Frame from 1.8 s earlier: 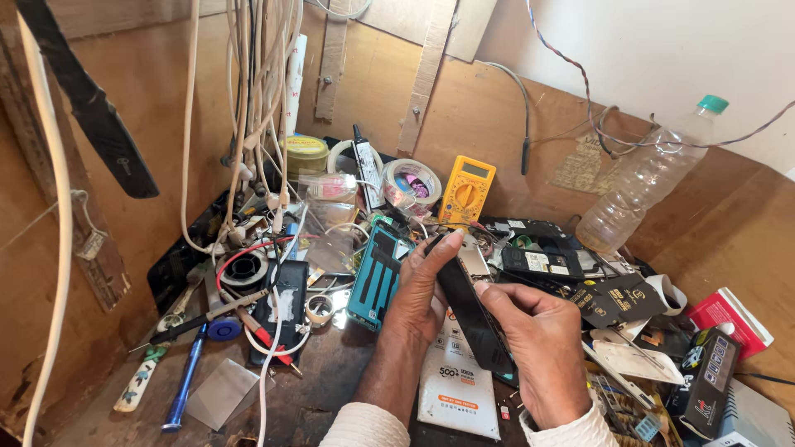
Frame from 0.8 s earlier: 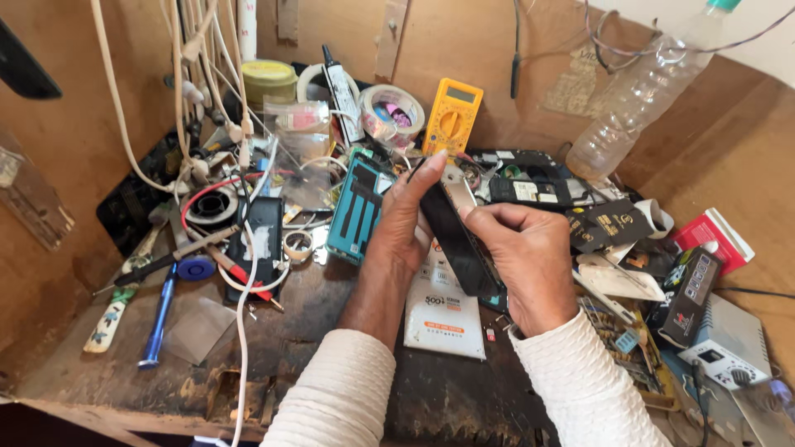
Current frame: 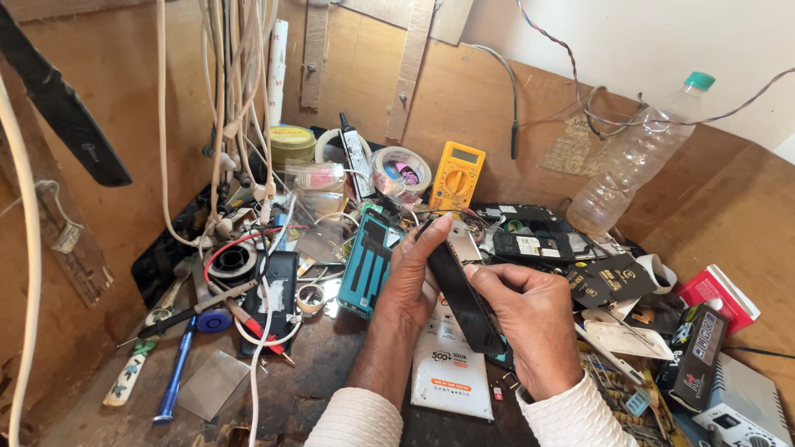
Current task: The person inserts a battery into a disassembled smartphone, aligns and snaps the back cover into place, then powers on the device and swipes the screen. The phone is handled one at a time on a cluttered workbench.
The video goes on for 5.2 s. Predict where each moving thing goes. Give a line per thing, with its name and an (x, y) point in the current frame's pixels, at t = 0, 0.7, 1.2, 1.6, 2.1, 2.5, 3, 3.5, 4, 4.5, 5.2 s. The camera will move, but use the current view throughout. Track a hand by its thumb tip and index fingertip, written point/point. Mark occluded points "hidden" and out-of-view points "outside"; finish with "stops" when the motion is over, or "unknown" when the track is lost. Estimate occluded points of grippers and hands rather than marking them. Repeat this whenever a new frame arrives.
black smartphone: (465, 292) (465, 289) (465, 290) (465, 290) (465, 290) (466, 290) (465, 291) (466, 291) (463, 290) (458, 283) (491, 282)
left hand: (442, 222)/(455, 218) (442, 227)/(451, 220) (443, 223)/(453, 218) (444, 221)/(451, 221) (442, 225)/(450, 217) (444, 223)/(455, 217) (445, 221)/(453, 217) (443, 226)/(453, 219) (442, 221)/(455, 212) (444, 214)/(448, 216) (430, 204)/(454, 211)
right hand: (473, 272)/(464, 276) (472, 272)/(465, 273) (473, 273)/(465, 275) (472, 272)/(465, 276) (472, 272)/(465, 276) (473, 273)/(465, 275) (473, 272)/(465, 274) (472, 273)/(466, 275) (490, 272)/(473, 273) (466, 304)/(463, 289) (505, 293)/(498, 284)

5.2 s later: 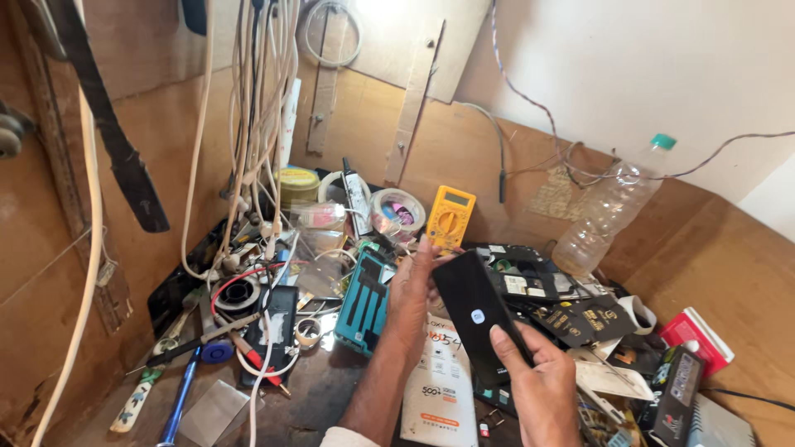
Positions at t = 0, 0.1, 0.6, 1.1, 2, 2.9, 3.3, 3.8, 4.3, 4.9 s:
black smartphone: (481, 319) (478, 326) (465, 322) (470, 329) (450, 318) (437, 314) stops
left hand: (423, 243)/(446, 249) (425, 244)/(442, 248) (419, 266)/(413, 249) (437, 304)/(449, 293) (425, 301)/(439, 296) (410, 293)/(427, 297) (414, 299)/(431, 302) stops
right hand: (493, 330)/(487, 322) (494, 342)/(496, 331) (486, 334)/(481, 322) (514, 327)/(485, 328) (492, 315)/(468, 323) (504, 318)/(478, 323) (492, 323)/(478, 325) (488, 324)/(474, 328) (522, 308)/(500, 302) (517, 321)/(498, 317)

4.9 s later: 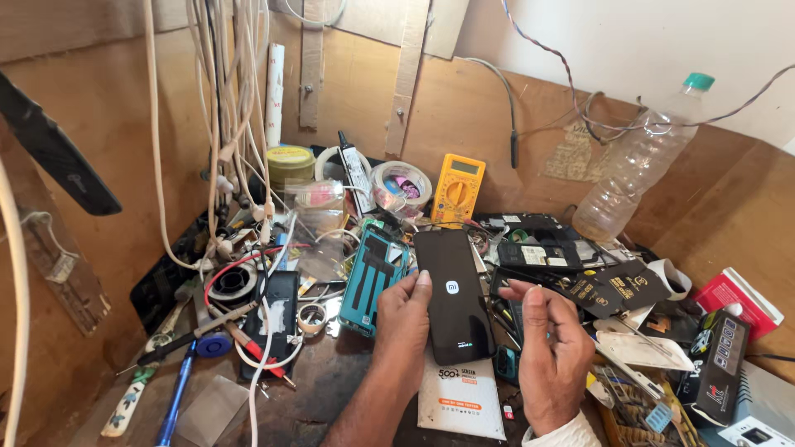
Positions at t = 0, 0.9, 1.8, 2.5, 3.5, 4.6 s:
black smartphone: (453, 296) (449, 297) (449, 282) (443, 272) (448, 266) (455, 270)
left hand: (425, 272)/(447, 276) (412, 275)/(440, 284) (418, 266)/(432, 274) (411, 263)/(424, 247) (418, 256)/(431, 241) (429, 258)/(447, 251)
right hand: (537, 293)/(517, 290) (518, 310)/(500, 292) (516, 297)/(495, 296) (495, 289)/(482, 292) (504, 280)/(483, 283) (514, 285)/(491, 289)

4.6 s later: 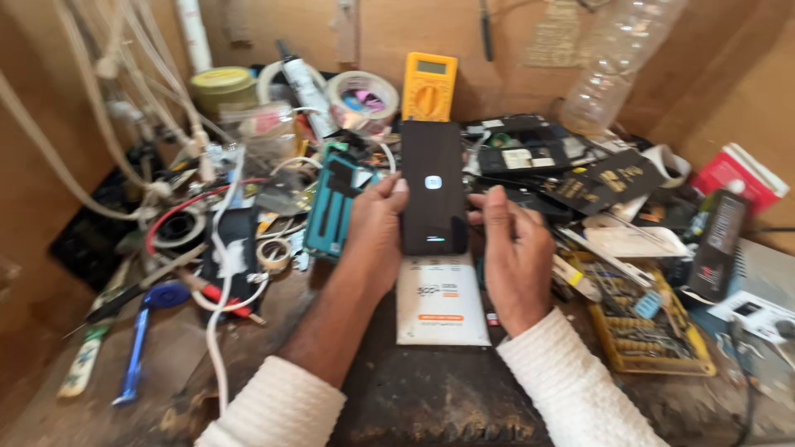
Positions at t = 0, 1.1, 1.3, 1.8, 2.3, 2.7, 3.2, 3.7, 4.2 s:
black smartphone: (434, 187) (424, 178) (417, 175) (422, 183) (419, 179) (420, 172) stops
left hand: (406, 179)/(425, 168) (395, 173)/(414, 158) (386, 173)/(404, 158) (391, 175)/(414, 166) (387, 172)/(406, 165) (389, 168)/(410, 155) stops
right hand: (495, 192)/(474, 201) (572, 140)/(531, 145) (538, 155)/(506, 155) (489, 185)/(465, 183) (480, 188)/(460, 189) (482, 183)/(453, 186) (477, 183)/(451, 185) (476, 185)/(451, 185) (475, 186)/(446, 189)

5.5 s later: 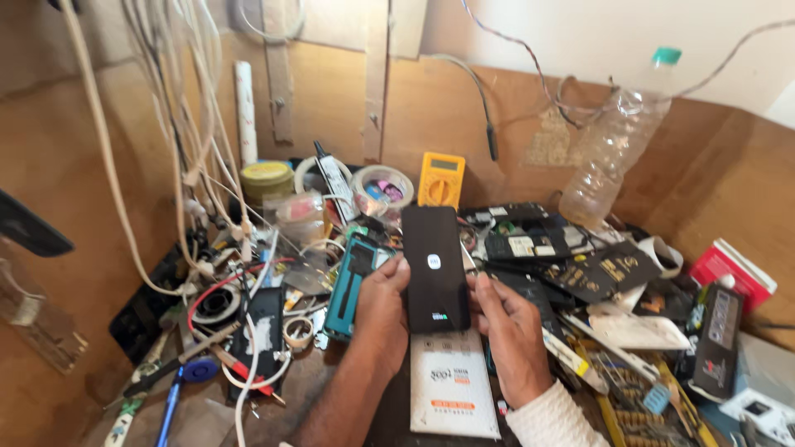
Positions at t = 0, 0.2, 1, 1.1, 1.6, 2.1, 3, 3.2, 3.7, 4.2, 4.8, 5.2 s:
black smartphone: (435, 268) (436, 270) (440, 273) (441, 273) stops
left hand: (408, 260)/(428, 252) (407, 262)/(429, 254) (413, 261)/(436, 253) (414, 263)/(437, 255) (418, 268)/(438, 263) stops
right hand: (483, 281)/(458, 280) (484, 282)/(459, 282) (448, 319)/(454, 278) (448, 316)/(454, 278) (503, 279)/(466, 287) (509, 274)/(462, 286) (508, 273)/(463, 285) (507, 272)/(463, 284) (508, 271)/(462, 285) (507, 271)/(464, 285) (488, 282)/(460, 287) (489, 282)/(462, 285)

